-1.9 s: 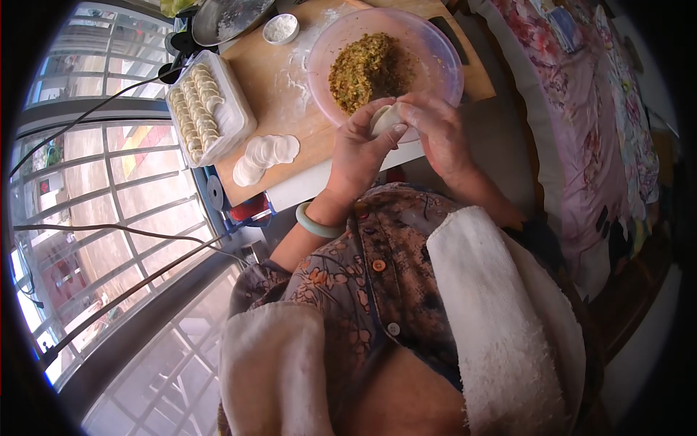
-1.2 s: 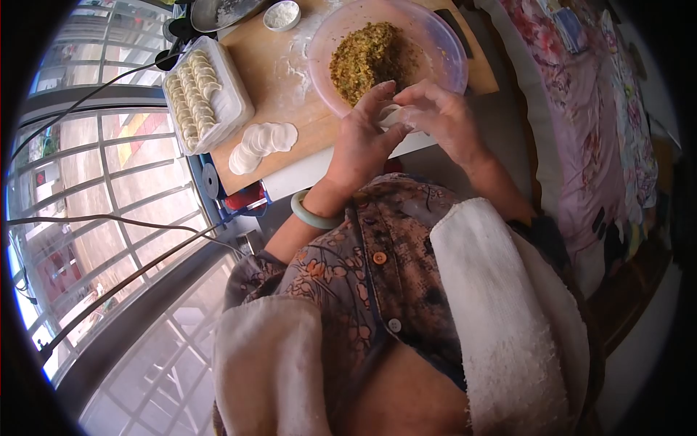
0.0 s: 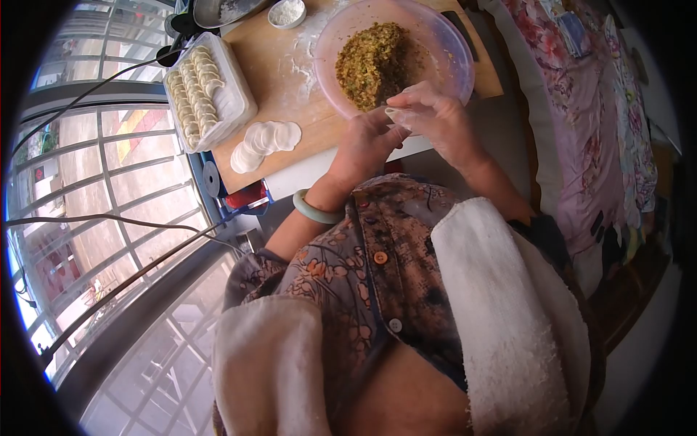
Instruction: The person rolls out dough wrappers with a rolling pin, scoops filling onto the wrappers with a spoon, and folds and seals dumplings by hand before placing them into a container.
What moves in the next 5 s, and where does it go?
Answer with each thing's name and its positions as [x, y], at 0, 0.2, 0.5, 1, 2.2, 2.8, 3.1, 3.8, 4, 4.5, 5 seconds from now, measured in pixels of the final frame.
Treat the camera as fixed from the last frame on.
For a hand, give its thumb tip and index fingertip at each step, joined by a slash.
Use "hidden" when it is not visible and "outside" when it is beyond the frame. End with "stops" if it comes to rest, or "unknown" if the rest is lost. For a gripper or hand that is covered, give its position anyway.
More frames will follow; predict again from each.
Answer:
white pleated dumpling: [396, 116] [395, 118] [392, 122] [389, 137] [391, 136] [358, 119] [341, 109] [330, 109] [328, 107] [323, 103] [316, 100]
left hand: [407, 130]/[405, 125] [408, 133]/[405, 128] [405, 134]/[408, 124] [388, 148]/[402, 133] [395, 139]/[397, 120] [352, 121]/[361, 109] [334, 111]/[343, 101] [315, 109]/[329, 98] [312, 108]/[326, 97] [307, 108]/[319, 95] [300, 107]/[308, 96]
right hand: [399, 113]/[393, 106] [398, 118]/[392, 113] [389, 118]/[385, 114] [392, 98]/[387, 116] [394, 117]/[401, 123] [359, 100]/[370, 109] [347, 97]/[358, 109] [342, 106]/[351, 120] [337, 113]/[349, 125] [333, 114]/[346, 128] [332, 117]/[339, 129]

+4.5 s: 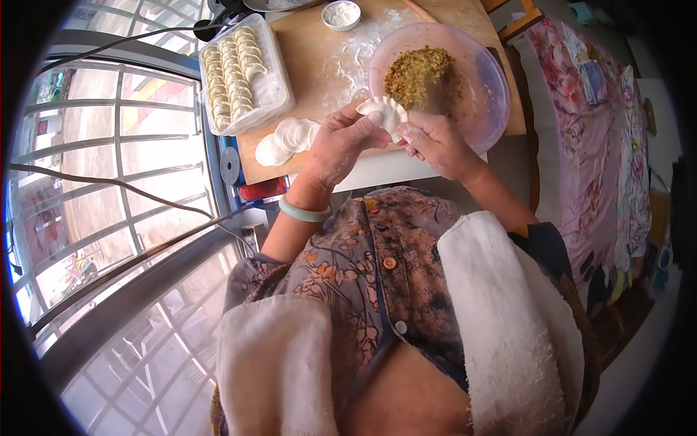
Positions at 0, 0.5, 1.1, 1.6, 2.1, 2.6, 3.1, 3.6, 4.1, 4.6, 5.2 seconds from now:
white pleated dumpling: [386, 114] [379, 110] [365, 109] [337, 110] [254, 90] [247, 77] [252, 80] stops
round white dumpling wrapper: [313, 133] [313, 133] [313, 133] [313, 133] [313, 133] [313, 133] [313, 133] [313, 133] [317, 137] [326, 140] [328, 146]
left hand: [376, 117]/[385, 107] [368, 114]/[377, 105] [354, 117]/[359, 99] [330, 116]/[325, 97] [251, 112]/[221, 99] [246, 136]/[232, 122] [251, 134]/[242, 122] [252, 141]/[245, 129] [278, 156]/[282, 152] [308, 160]/[314, 156] [324, 140]/[338, 136]
right hand: [401, 129]/[407, 144] [397, 131]/[397, 143] [382, 132]/[378, 138] [336, 115]/[332, 91] [255, 93]/[249, 82] [252, 78]/[248, 71] [259, 82]/[246, 57] [253, 79]/[237, 59] [315, 133]/[311, 118] [329, 139]/[329, 130] [330, 136]/[318, 125]

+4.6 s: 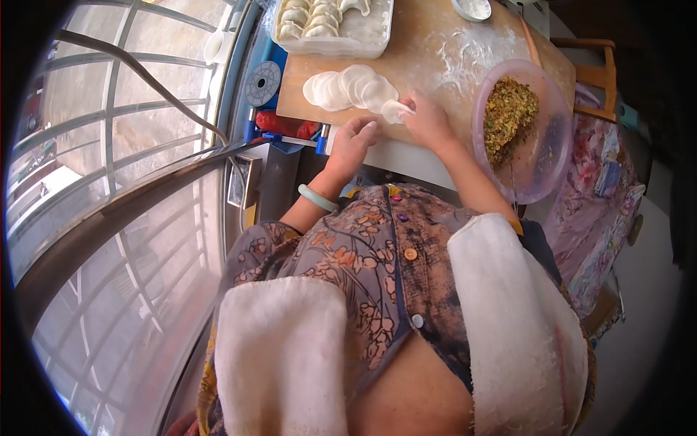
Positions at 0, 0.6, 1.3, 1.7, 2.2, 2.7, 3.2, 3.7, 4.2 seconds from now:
round white dumpling wrapper: [395, 111] [425, 132] [489, 170] [491, 177] [488, 174] [487, 168] [489, 167] [529, 173] [539, 164]
long metal spoon: [513, 185] [513, 185] [513, 185] [513, 185] [533, 174] [523, 179] [525, 178] [553, 183] [526, 194]
left hand: [374, 124]/[376, 121] [421, 121]/[431, 124] [464, 128]/[492, 146] [487, 155]/[496, 154] [489, 161]/[485, 155] [483, 148]/[482, 147] [485, 150]/[489, 143] [524, 135]/[530, 144] [529, 124]/[540, 142]
right hand: [401, 113]/[405, 103] [437, 124]/[430, 105] [486, 187]/[489, 180] [534, 217]/[537, 203] [546, 184]/[547, 181] [536, 187]/[534, 179] [550, 189]/[542, 183] [576, 207]/[573, 194] [538, 223]/[541, 215]

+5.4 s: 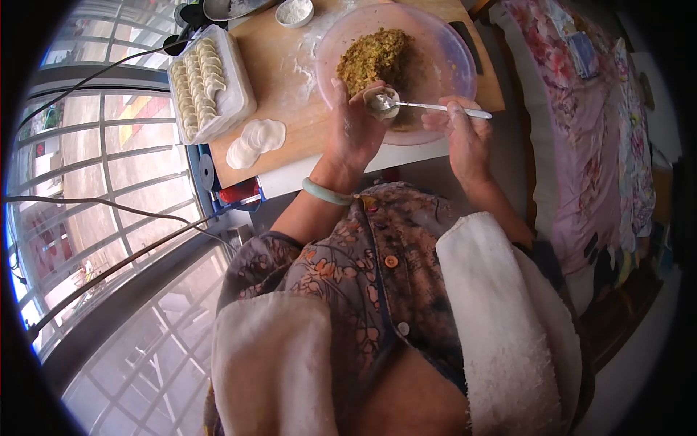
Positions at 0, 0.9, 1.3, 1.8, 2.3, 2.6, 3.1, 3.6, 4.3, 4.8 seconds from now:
round white dumpling wrapper: [381, 104] [364, 95] [358, 97] [378, 102] [381, 95] [380, 96] [376, 98] [378, 96] [371, 94] [383, 94]
long metal spoon: [430, 107] [446, 111] [438, 114] [455, 97] [418, 130] [448, 101] [436, 106] [435, 104] [453, 92] [430, 132]
left hand: [333, 82]/[384, 81] [320, 79]/[367, 75] [319, 80]/[360, 74] [343, 79]/[384, 79] [342, 72]/[386, 73] [334, 74]/[383, 73] [328, 77]/[381, 78] [329, 74]/[382, 75] [325, 75]/[375, 74] [339, 67]/[389, 73]
right hand: [456, 104]/[442, 100] [449, 109]/[444, 107] [451, 109]/[444, 109] [486, 91]/[474, 88] [439, 157]/[423, 148] [478, 110]/[465, 100] [465, 108]/[450, 102] [463, 104]/[448, 99] [474, 96]/[460, 91] [424, 145]/[424, 126]

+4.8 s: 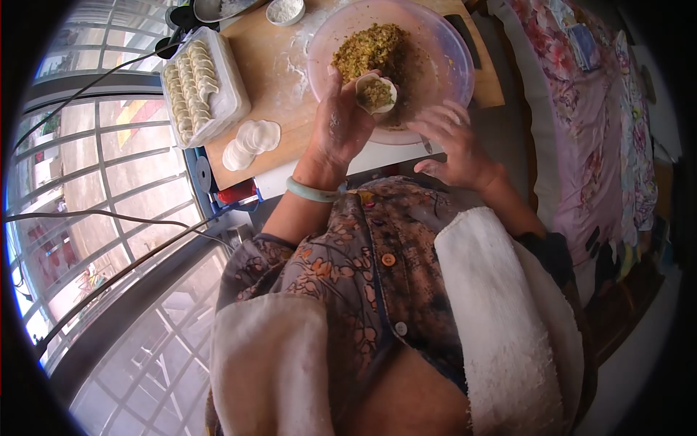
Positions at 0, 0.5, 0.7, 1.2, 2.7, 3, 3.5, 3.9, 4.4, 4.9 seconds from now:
round white dumpling wrapper: [376, 94] [388, 100] [388, 102] [393, 112] [395, 98] [396, 100] [394, 104] [391, 103] [396, 107] [395, 117]
left hand: [329, 68]/[381, 72] [344, 68]/[397, 77] [346, 69]/[400, 78] [364, 78]/[407, 88] [392, 103]/[399, 85] [397, 108]/[402, 87] [394, 109]/[399, 90] [397, 108]/[400, 89] [407, 117]/[405, 92] [407, 121]/[395, 88]
right hand: [419, 147]/[419, 127] [417, 116]/[408, 109] [416, 112]/[407, 105] [417, 132]/[412, 124] [419, 103]/[413, 94] [418, 102]/[416, 99] [416, 99]/[413, 96] [415, 98]/[413, 92] [416, 97]/[416, 94] [407, 108]/[405, 103]

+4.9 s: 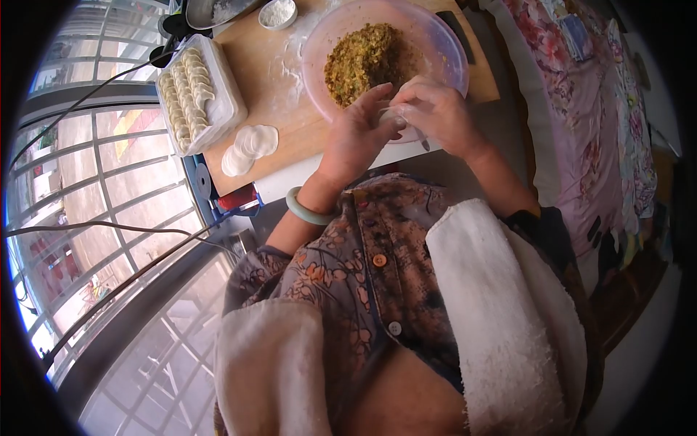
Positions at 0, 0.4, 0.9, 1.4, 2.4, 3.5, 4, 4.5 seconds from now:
round white dumpling wrapper: [391, 117] [389, 119] [390, 121] [391, 124] [393, 126] [393, 141] [387, 135] [374, 128]
left hand: [403, 120]/[390, 88] [399, 128]/[382, 83] [404, 135]/[408, 120] [406, 135]/[409, 123] [404, 136]/[407, 126] [393, 141]/[402, 138] [389, 136]/[396, 128] [374, 127]/[381, 114]
right hand: [403, 107]/[400, 102] [397, 116]/[395, 110] [398, 119]/[396, 111] [395, 124]/[393, 119] [393, 125]/[387, 119] [389, 116]/[394, 126] [390, 113]/[391, 124] [380, 109]/[391, 119]

